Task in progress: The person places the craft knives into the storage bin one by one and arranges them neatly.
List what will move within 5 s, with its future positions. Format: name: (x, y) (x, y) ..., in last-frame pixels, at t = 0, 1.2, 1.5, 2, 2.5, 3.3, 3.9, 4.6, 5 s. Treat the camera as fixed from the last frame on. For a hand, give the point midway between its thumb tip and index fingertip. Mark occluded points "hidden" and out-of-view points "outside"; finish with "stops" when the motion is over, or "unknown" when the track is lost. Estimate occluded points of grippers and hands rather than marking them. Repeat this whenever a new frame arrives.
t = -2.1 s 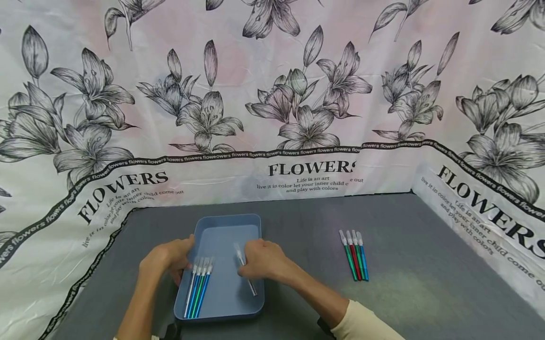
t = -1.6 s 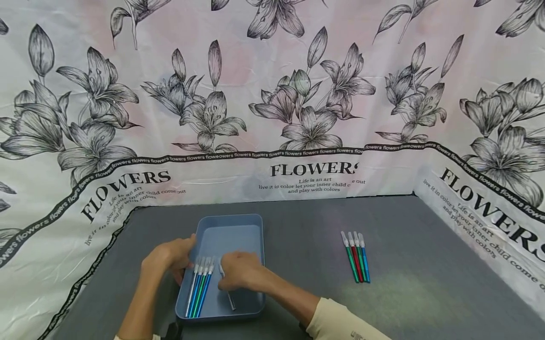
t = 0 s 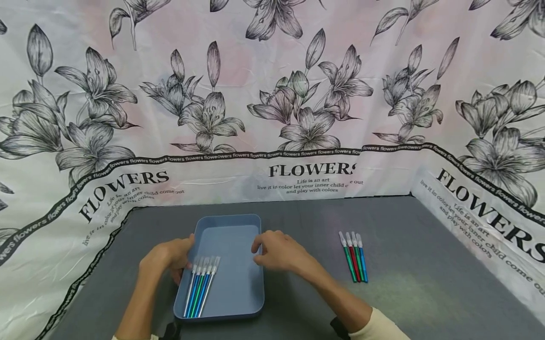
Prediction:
green craft knife: (347, 257) (347, 257) (347, 257) (347, 258) (346, 258) (327, 247) (303, 247) (257, 261) (238, 276)
right hand: (259, 256) (341, 246) (350, 250) (351, 252) (350, 254) (336, 248) (314, 247) (269, 261) (248, 272)

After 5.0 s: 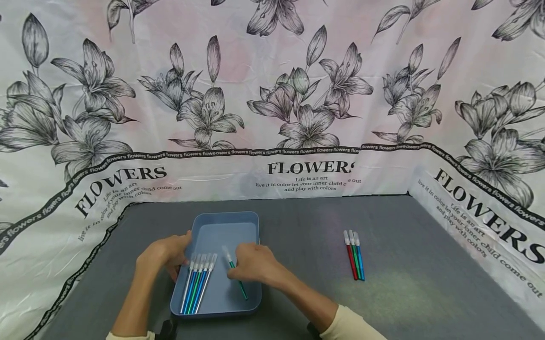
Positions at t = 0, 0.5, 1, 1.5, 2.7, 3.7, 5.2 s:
green craft knife: (236, 273) (226, 286) (225, 282) (211, 283) stops
right hand: (246, 270) (233, 283) (235, 284) (228, 288) (252, 262) (329, 240) (353, 253)

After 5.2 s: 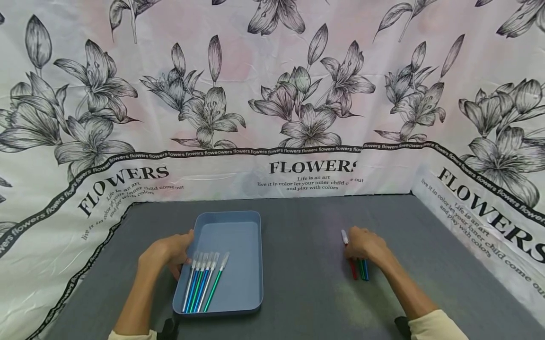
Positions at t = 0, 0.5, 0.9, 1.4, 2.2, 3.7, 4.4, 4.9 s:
red craft knife: (350, 256) (331, 249) (310, 249) (282, 252) (242, 269) (217, 282) stops
right hand: (355, 253) (337, 250) (318, 252) (295, 250) (251, 264) (234, 284) (248, 268) (282, 253)

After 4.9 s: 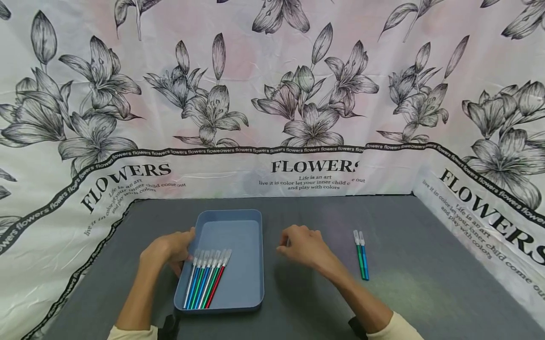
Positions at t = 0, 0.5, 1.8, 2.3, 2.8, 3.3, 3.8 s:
green craft knife: (359, 255) (359, 255) (356, 256) (343, 244) (331, 243) (317, 247) (292, 253)
right hand: (283, 251) (325, 249) (364, 253) (352, 248) (340, 246) (326, 250) (301, 258)

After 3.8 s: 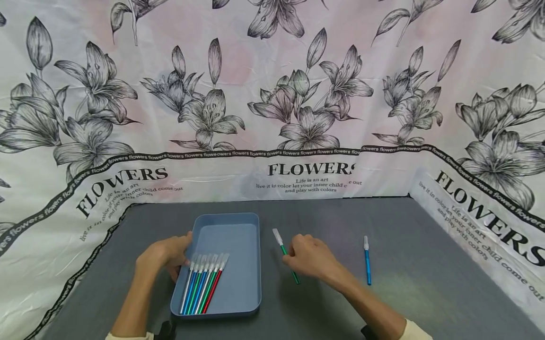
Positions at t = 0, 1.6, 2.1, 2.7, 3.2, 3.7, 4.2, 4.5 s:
green craft knife: (286, 256) (235, 282) (220, 282) (221, 283) (230, 285) (239, 286) stops
right hand: (297, 261) (244, 283) (233, 286) (238, 285) (246, 277) (259, 264) (284, 253) (306, 249)

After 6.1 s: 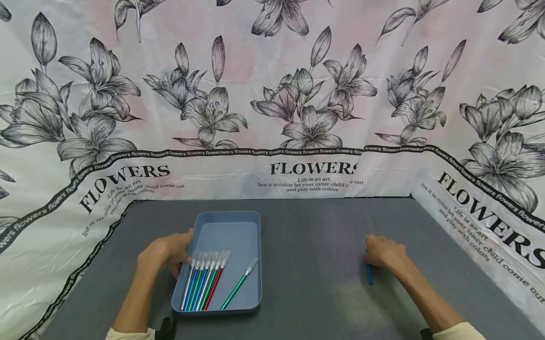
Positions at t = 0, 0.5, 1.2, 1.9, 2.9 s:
blue craft knife: (369, 262) (369, 261) (341, 255) (290, 267) hidden
right hand: (373, 254) (372, 254) (347, 254) (300, 265) (256, 273)

